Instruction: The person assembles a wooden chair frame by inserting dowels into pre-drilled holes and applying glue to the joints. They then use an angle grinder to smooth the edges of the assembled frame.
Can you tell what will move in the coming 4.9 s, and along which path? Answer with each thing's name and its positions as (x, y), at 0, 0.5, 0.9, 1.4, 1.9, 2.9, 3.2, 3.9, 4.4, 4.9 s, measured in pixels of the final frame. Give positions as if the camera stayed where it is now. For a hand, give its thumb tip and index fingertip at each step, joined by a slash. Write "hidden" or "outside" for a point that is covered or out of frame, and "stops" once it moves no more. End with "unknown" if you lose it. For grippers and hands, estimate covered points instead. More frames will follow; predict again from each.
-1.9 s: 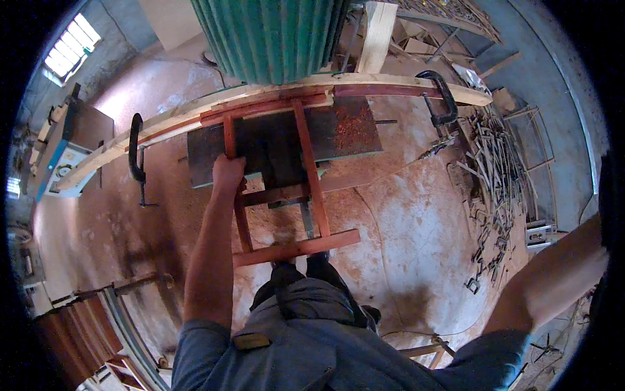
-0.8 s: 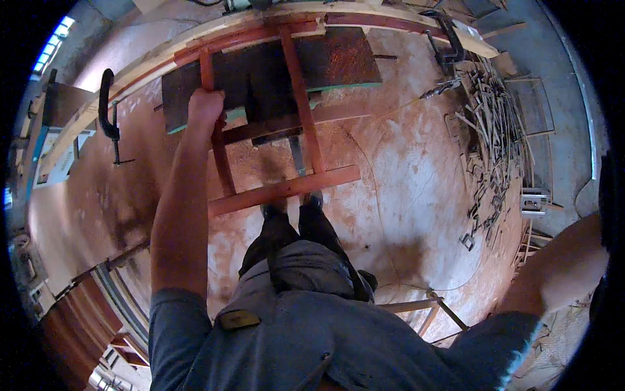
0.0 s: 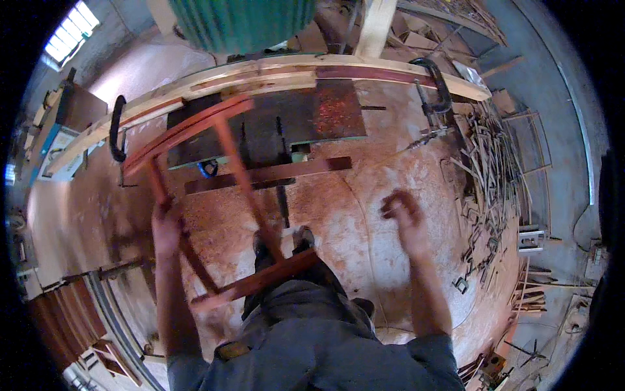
reddish wooden chair frame: (215, 200) (156, 277) (180, 299) (178, 324) (215, 319) (215, 332) (212, 335) (255, 307) (234, 304) (230, 325)
left hand: (177, 203)/(174, 200) (150, 283)/(154, 278) (176, 303)/(178, 292) (187, 298)/(191, 291) (269, 323)/(255, 306) (252, 327)/(249, 324) (247, 331)/(244, 329) (270, 323)/(272, 315) (245, 311)/(249, 310) (244, 331)/(241, 330)
right hand: (392, 202)/(391, 193) (314, 266)/(310, 245) (250, 335)/(232, 305) (216, 345)/(199, 335) (238, 334)/(224, 324) (217, 316)/(219, 315) (211, 297)/(218, 302) (300, 249)/(303, 253) (362, 236)/(364, 243) (345, 301)/(344, 302)

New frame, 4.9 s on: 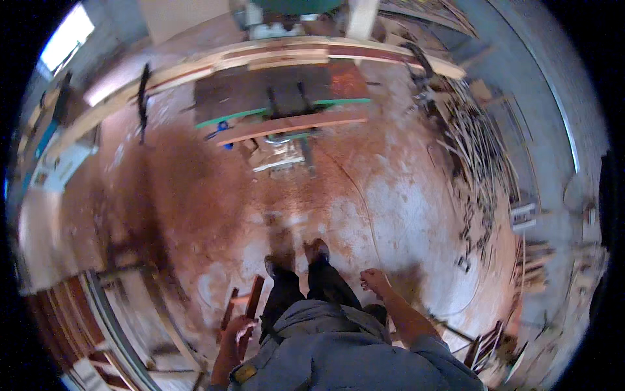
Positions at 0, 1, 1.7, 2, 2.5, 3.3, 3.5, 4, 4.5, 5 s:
reddish wooden chair frame: (242, 311) (310, 251) (328, 237) (355, 252) (385, 272) (359, 275) (343, 280) (289, 304) (297, 341) (288, 342)
white plastic glue bottle: hidden hidden (451, 370) (451, 370) (448, 372) (466, 307) (467, 293) (418, 263) (377, 217) (356, 98)
left hand: (258, 317)/(254, 316) (307, 257)/(301, 257) (333, 243)/(327, 244) (350, 256)/(345, 258) (384, 282)/(377, 280) (362, 290)/(355, 290) (349, 295)/(342, 296) (303, 312)/(300, 315) (303, 342)/(304, 344) (295, 344)/(296, 347)
right hand: (363, 275)/(362, 278) (402, 300)/(398, 299) (445, 356)/(439, 362) (443, 363)/(437, 368) (440, 371)/(437, 371) (459, 312)/(460, 311) (459, 295)/(463, 290) (414, 264)/(415, 252) (376, 215)/(374, 203) (352, 99)/(354, 92)

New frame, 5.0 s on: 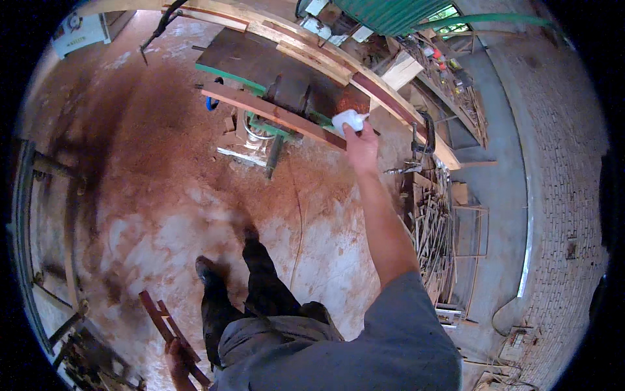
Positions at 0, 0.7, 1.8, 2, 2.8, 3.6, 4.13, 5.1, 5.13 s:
reddish wooden chair frame: (170, 334) (208, 294) (215, 291) (198, 297) (164, 255) (154, 123) (198, 46) (198, 62) (199, 59)
white plastic glue bottle: (349, 121) (322, 93) stops
left hand: (176, 339)/(177, 343) (214, 308)/(212, 307) (233, 303)/(229, 306) (231, 300)/(224, 305) (188, 293)/(175, 299) (206, 220)/(191, 218) (234, 121)/(223, 112) (234, 124)/(230, 113) (234, 123)/(230, 112)
right hand: (343, 122)/(348, 117) (312, 105)/(319, 94) (338, 116)/(340, 108) (332, 114)/(334, 102) (346, 112)/(346, 110) (360, 180)/(359, 178) (340, 160)/(340, 156) (268, 96)/(267, 94) (267, 96)/(266, 95)

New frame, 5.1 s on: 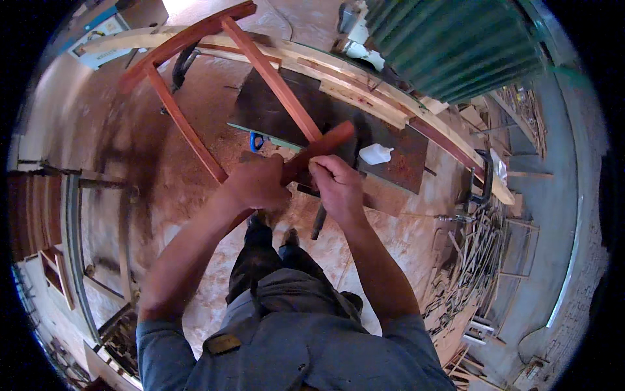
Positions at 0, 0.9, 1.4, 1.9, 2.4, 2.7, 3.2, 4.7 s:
reddish wooden chair frame: (232, 115) (238, 112) (237, 112) (236, 112) (235, 113) (232, 113) (241, 104) (232, 108)
left hand: (280, 189)/(276, 172) (298, 179)/(310, 162) (299, 172)/(309, 160) (303, 167)/(310, 161) (303, 166)/(310, 164) (300, 167)/(307, 166) (295, 165)/(299, 158) (296, 169)/(302, 159)
right hand: (312, 165)/(311, 163) (318, 155)/(319, 148) (316, 156)/(316, 147) (313, 156)/(311, 146) (312, 161)/(308, 151) (339, 173)/(338, 163) (416, 174)/(417, 169) (336, 188)/(339, 184)

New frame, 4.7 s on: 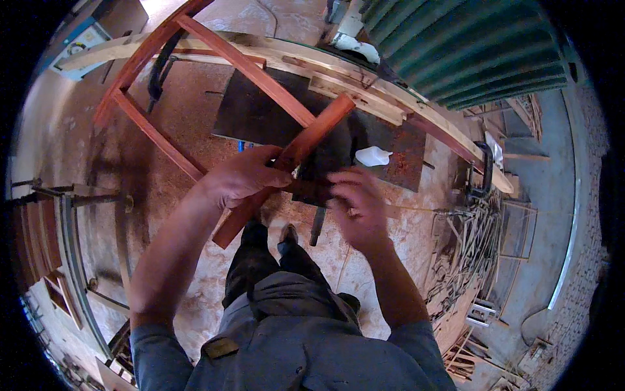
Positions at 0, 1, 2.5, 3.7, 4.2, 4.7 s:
white plastic glue bottle: (372, 156) (372, 155) (300, 194) (303, 200) stops
right hand: (333, 197)/(337, 193) (371, 163)/(380, 151) (305, 208)/(304, 186) (312, 211)/(307, 192) (309, 214)/(307, 196) (310, 209)/(306, 191)

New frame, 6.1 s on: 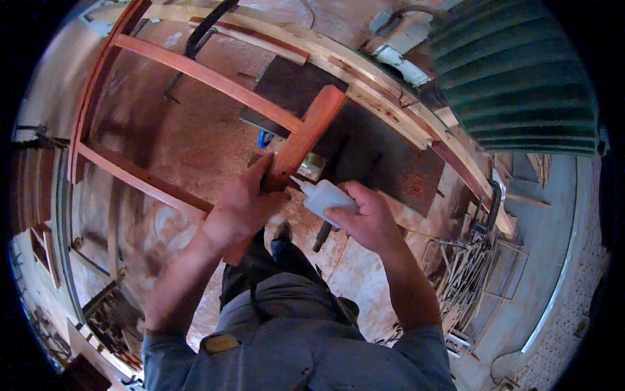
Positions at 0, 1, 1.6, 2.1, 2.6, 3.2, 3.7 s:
reddish wooden chair frame: (190, 137) (168, 201) (163, 220) (159, 248) (172, 301) (153, 335) (154, 325)
white plastic glue bottle: (327, 200) (279, 216) (268, 227) (315, 228) (317, 244) (241, 261) (256, 236)
left hand: (282, 194)/(277, 164) (250, 223)/(244, 200) (245, 235)/(238, 217) (228, 256)/(225, 236) (163, 303)/(180, 292) (140, 353)/(152, 342) (155, 346)/(158, 334)
right hand: (327, 212)/(332, 198) (279, 227)/(293, 214) (270, 238)/(282, 222) (316, 239)/(308, 220) (320, 253)/(307, 234) (245, 270)/(232, 252) (257, 246)/(248, 218)

